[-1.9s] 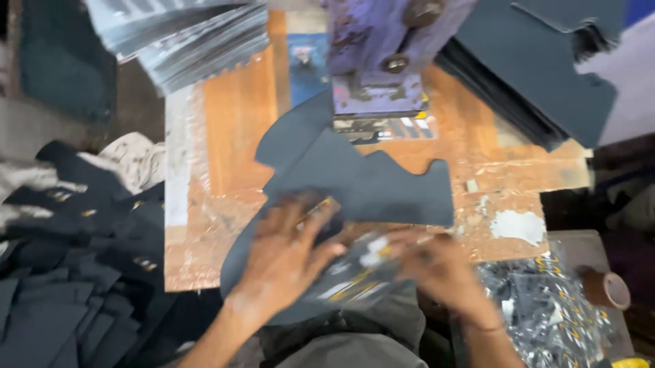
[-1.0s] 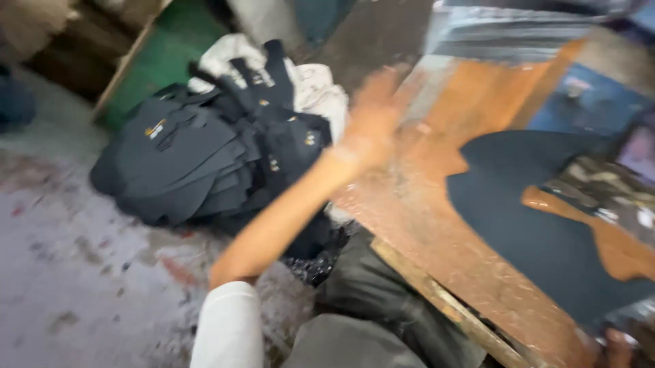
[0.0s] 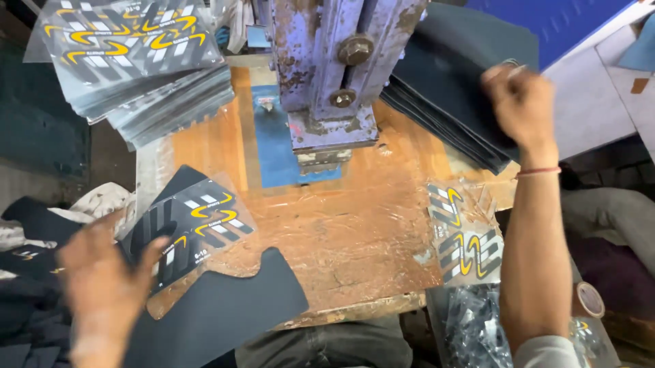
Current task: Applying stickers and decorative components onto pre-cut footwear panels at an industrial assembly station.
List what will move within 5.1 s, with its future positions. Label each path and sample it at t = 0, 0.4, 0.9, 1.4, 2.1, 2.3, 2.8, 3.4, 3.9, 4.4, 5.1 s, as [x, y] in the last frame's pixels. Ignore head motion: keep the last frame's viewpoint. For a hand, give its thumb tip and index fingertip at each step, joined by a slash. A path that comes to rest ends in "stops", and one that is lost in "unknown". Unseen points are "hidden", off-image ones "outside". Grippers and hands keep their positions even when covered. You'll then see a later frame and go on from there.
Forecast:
dark grey shoe panel: [189, 307] [136, 319] [136, 319] [136, 319] [136, 319] [136, 319] [136, 319] [136, 319] [136, 319] [136, 319] [176, 312]
dark grey shoe panel: [466, 66] [291, 270] [315, 216] [324, 210] [291, 210] [275, 194] [316, 213] [308, 212] [308, 214] [314, 213] [295, 210]
clear logo sticker sheet: [466, 233] [466, 233] [466, 233] [466, 233] [339, 222] [293, 223] [332, 156] [340, 147] [340, 151] [339, 151] [334, 152]
left hand: [165, 251]/[119, 222] [274, 217]/[273, 184] [305, 184]/[278, 128] [311, 182]/[286, 140] [310, 210]/[298, 172] [307, 208]/[296, 168] [309, 205]/[296, 182] [285, 179]/[285, 154] [283, 182]/[294, 161] [283, 183]/[294, 162] [216, 193]/[193, 175]
right hand: [500, 79]/[500, 86] [363, 318]/[359, 303] [355, 189]/[364, 151] [377, 190]/[395, 160] [384, 220]/[384, 197] [337, 219]/[336, 194] [371, 145]/[371, 138] [382, 136]/[385, 131] [386, 133]/[386, 124] [384, 132]/[385, 123] [407, 172]/[412, 159]

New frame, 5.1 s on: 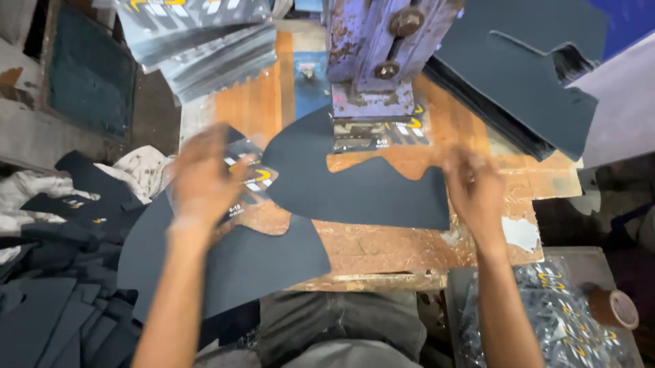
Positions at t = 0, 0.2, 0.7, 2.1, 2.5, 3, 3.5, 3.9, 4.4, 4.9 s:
dark grey shoe panel: [210, 271] [199, 293] [277, 279] hidden hidden hidden hidden hidden hidden hidden
dark grey shoe panel: [338, 192] [338, 192] [338, 192] [338, 192] [338, 192] [329, 208] [222, 262] [185, 267] stops
dark grey shoe panel: [512, 63] [512, 63] [512, 63] [512, 63] [512, 63] [512, 63] [415, 172] [346, 250] [340, 198] [351, 199]
clear logo sticker sheet: [384, 128] [384, 128] [384, 128] [384, 128] [384, 128] [384, 128] [230, 175] [228, 191] stops
clear logo sticker sheet: [225, 184] [201, 196] [323, 191] hidden hidden hidden hidden hidden hidden hidden
clear logo sticker sheet: hidden hidden hidden [187, 6] [355, 222] [483, 208] [483, 208] [483, 208] [483, 208] [552, 247]
left hand: [251, 164]/[231, 144] [181, 203]/[152, 202] [297, 188]/[301, 172] [222, 49]/[225, 35] [348, 250]/[362, 221] [316, 136]/[299, 122] [213, 187]/[180, 158] [345, 224]/[317, 166] [338, 159]/[311, 107] [336, 180]/[328, 152]
right hand: [444, 162]/[452, 149] [444, 214]/[448, 203] [354, 189]/[361, 163] [537, 249]/[532, 238] [417, 229]/[410, 214] [503, 126]/[537, 95] unknown

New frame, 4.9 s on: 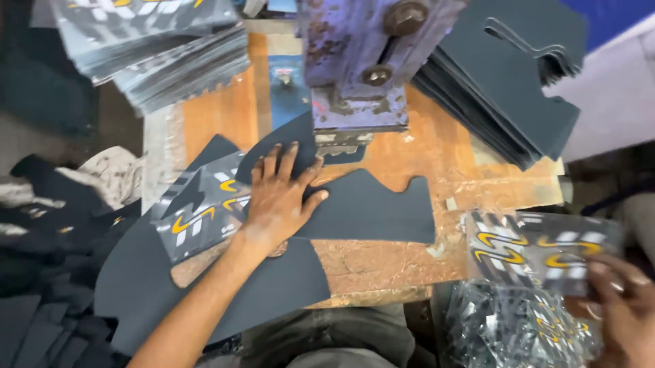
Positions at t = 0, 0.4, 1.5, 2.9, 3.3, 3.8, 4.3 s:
dark grey shoe panel: [159, 296] [159, 296] [159, 296] [176, 333] [252, 312] [257, 294] hidden
dark grey shoe panel: [338, 208] [334, 211] [342, 206] [322, 201] stops
clear logo sticker sheet: [205, 210] [205, 210] [205, 210] [176, 221] [302, 222] outside [435, 212]
clear logo sticker sheet: [540, 252] [315, 181] [304, 125] [298, 125] stops
left hand: [322, 189]/[312, 159] [318, 197]/[316, 161] [322, 192]/[307, 154] [153, 224]/[120, 222] [268, 217]/[269, 192] [287, 198]/[274, 174] unknown
right hand: [586, 263]/[581, 257] [370, 200]/[365, 177] [366, 152]/[370, 141] [410, 227]/[413, 216] [335, 218]/[352, 170] [354, 356]/[345, 351] [468, 216]/[472, 219]

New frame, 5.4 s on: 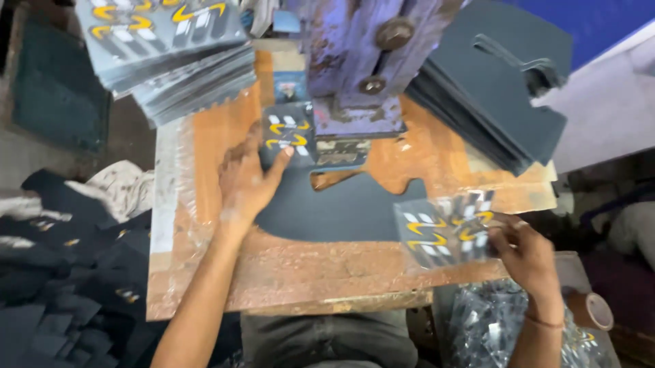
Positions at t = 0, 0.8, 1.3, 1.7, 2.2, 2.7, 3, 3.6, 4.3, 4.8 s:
dark grey shoe panel: [322, 210] [216, 303] [174, 312] stops
dark grey shoe panel: [491, 72] [530, 27] [331, 263] [331, 211] [337, 216] [323, 210] [341, 217] stops
clear logo sticker sheet: [302, 133] [179, 237] [176, 233] stops
clear logo sticker sheet: [448, 230] [482, 233] [482, 233] [482, 233] [473, 232] [332, 207] [316, 157] [304, 134] [306, 133] [299, 133]
left hand: [289, 156]/[256, 124] [185, 249]/[127, 206] [336, 237]/[305, 178] [318, 166]/[291, 125] [320, 182]/[304, 147] [317, 207]/[315, 170] [317, 201]/[309, 168] [323, 199]/[304, 161] stops
right hand: [488, 229]/[492, 216] [561, 85]/[550, 82] [378, 291]/[378, 261] [370, 175]/[384, 140] [457, 223]/[478, 208] [409, 244]/[408, 226] [371, 173]/[371, 152] [366, 160]/[371, 147] [367, 161]/[369, 154] [414, 225]/[414, 198]

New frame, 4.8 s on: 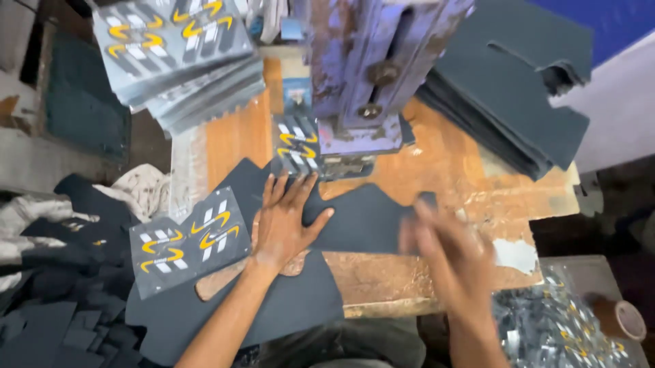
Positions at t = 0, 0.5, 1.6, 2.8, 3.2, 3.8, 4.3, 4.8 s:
dark grey shoe panel: [184, 317] [184, 317] [250, 305] outside hidden hidden hidden hidden
dark grey shoe panel: [348, 220] [352, 211] [348, 207] [348, 207] [337, 208] [213, 302] [184, 301] [184, 301]
dark grey shoe panel: [507, 77] [507, 77] [507, 77] [507, 77] [507, 77] [520, 51] [327, 259] [332, 213]
clear logo sticker sheet: [189, 242] [189, 242] outside hidden [505, 218] [502, 228] stops
clear logo sticker sheet: [307, 146] [307, 146] [307, 146] [307, 146] [312, 129] [180, 237] [175, 232] [175, 232]
left hand: [329, 209]/[312, 171] [329, 205]/[315, 165] outside [263, 184]/[226, 155] [312, 144]/[279, 109] [188, 256]/[134, 217] [338, 241]/[310, 189] [322, 173]/[294, 124]
right hand: [421, 233]/[421, 206] outside/[443, 360] [253, 218]/[245, 201] unknown

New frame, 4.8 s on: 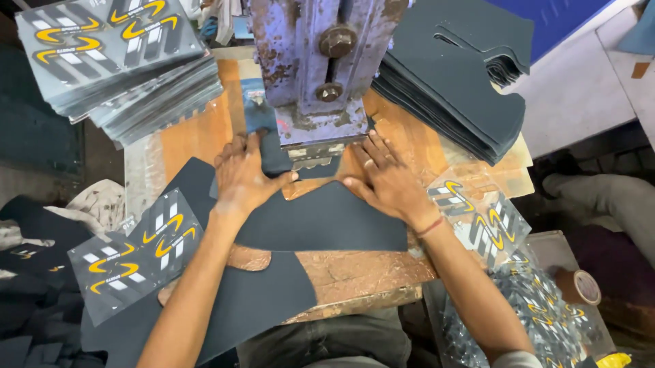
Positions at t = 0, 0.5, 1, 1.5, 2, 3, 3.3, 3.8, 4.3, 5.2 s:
dark grey shoe panel: [154, 322] [154, 322] [154, 322] [154, 322] [154, 322] [154, 322] [189, 328] [241, 321] [224, 324] outside
dark grey shoe panel: [307, 220] [308, 221] [322, 220] [303, 222] [310, 220] [318, 225] [298, 217] stops
clear logo sticker sheet: [479, 217] [479, 217] [495, 233] [298, 221] [336, 154] [335, 159] [321, 153] stops
clear logo sticker sheet: [135, 256] [135, 256] [135, 256] [135, 256] [135, 256] [135, 256] [135, 262] [185, 270] outside hidden
left hand: [294, 180]/[261, 133] [298, 180]/[261, 140] [303, 206]/[289, 173] [300, 215]/[289, 179] [303, 208]/[283, 170] [307, 210]/[288, 172] [256, 203]/[240, 170] [190, 246]/[158, 240] outside/[224, 363] [43, 294]/outside
right hand: [346, 181]/[358, 144] [350, 178]/[361, 145] [523, 254]/[527, 250] [356, 221]/[351, 197] [382, 147]/[380, 136] [384, 153]/[382, 140] [399, 174]/[404, 153] [317, 247]/[315, 233] [215, 238]/[200, 223] [434, 199]/[437, 198]

